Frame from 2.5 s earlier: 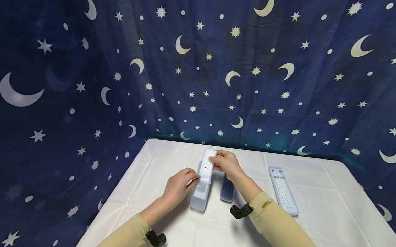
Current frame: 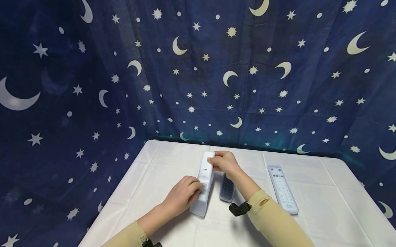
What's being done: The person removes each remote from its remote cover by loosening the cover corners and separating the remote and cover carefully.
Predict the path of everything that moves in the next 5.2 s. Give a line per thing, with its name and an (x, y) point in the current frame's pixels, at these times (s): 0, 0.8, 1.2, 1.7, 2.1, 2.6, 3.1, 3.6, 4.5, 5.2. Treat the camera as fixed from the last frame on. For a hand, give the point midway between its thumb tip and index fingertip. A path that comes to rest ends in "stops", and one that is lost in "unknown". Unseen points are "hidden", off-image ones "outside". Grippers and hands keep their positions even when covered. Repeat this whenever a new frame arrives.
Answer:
white remote with colored buttons: (205, 175) (207, 174) (207, 174) (207, 170) (210, 165) stops
long translucent silicone remote cover: (202, 195) (202, 195) (202, 195) (201, 192) (202, 186) (201, 191) stops
right hand: (210, 158) (213, 156) (213, 157) (213, 154) (218, 150) (218, 153) (215, 153) (217, 151) (213, 156) (214, 157)

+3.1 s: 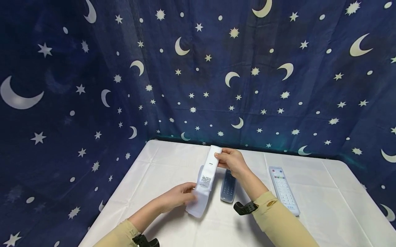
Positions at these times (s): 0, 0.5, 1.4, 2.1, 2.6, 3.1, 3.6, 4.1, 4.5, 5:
white remote with colored buttons: (210, 168) (211, 167) (209, 169) (211, 167) (214, 164) (211, 164) (211, 163) (221, 147) (224, 150) (214, 160)
long translucent silicone remote cover: (200, 193) (201, 194) (203, 197) (203, 194) (201, 199) (199, 200) (198, 202) (194, 196) (189, 189) (176, 178)
left hand: (200, 194) (203, 193) (204, 188) (204, 190) (202, 193) (201, 187) (200, 189) (195, 185) (187, 180) (174, 171)
right hand: (217, 154) (218, 152) (215, 156) (215, 157) (218, 155) (214, 158) (215, 157) (227, 145) (229, 147) (217, 156)

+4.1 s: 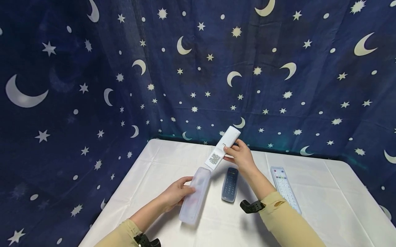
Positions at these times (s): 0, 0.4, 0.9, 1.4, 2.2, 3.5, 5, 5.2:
white remote with colored buttons: (223, 147) (226, 149) (215, 160) (200, 174) (194, 181) (195, 178) stops
long translucent silicone remote cover: (196, 195) (190, 188) (177, 177) (175, 178) stops
left hand: (196, 185) (188, 179) (176, 170) (174, 170) (174, 171) (171, 165) (221, 173) (224, 177)
right hand: (228, 144) (230, 147) (218, 156) (207, 171) (197, 184) (204, 176) (243, 176) (244, 179)

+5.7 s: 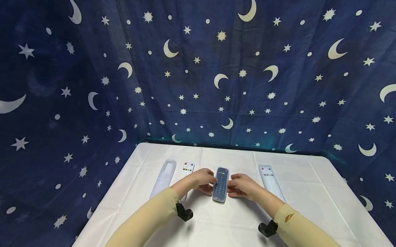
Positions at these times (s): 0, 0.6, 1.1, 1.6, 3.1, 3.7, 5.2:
black remote: (220, 185) (221, 183) (221, 175) (220, 172) (219, 177) (219, 185) (219, 180)
short translucent silicone remote cover: (220, 185) (222, 184) (221, 176) (220, 172) (219, 177) (219, 186) (219, 182)
right hand: (231, 182) (230, 181) (229, 173) (227, 171) (225, 178) (227, 179) (226, 173)

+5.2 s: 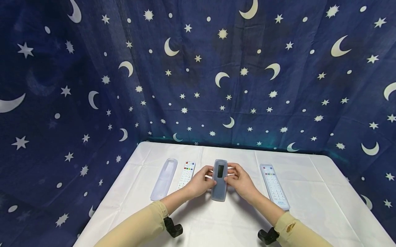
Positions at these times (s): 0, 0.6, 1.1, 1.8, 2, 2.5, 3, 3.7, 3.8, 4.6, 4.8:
left hand: (218, 177) (219, 164) (220, 165) (220, 164) (218, 164) (219, 165) (219, 167) (219, 165) stops
right hand: (227, 172) (226, 171) (224, 165) (226, 165) (227, 166) (228, 167) (228, 165) stops

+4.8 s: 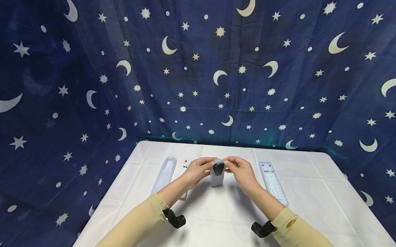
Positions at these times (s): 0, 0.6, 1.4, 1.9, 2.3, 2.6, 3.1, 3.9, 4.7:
left hand: (217, 162) (217, 164) (214, 166) (213, 167) (212, 167) (212, 167) (214, 169) (213, 171) (215, 173)
right hand: (226, 161) (227, 162) (225, 166) (226, 166) (225, 167) (224, 168) (225, 172) (225, 173) (224, 175)

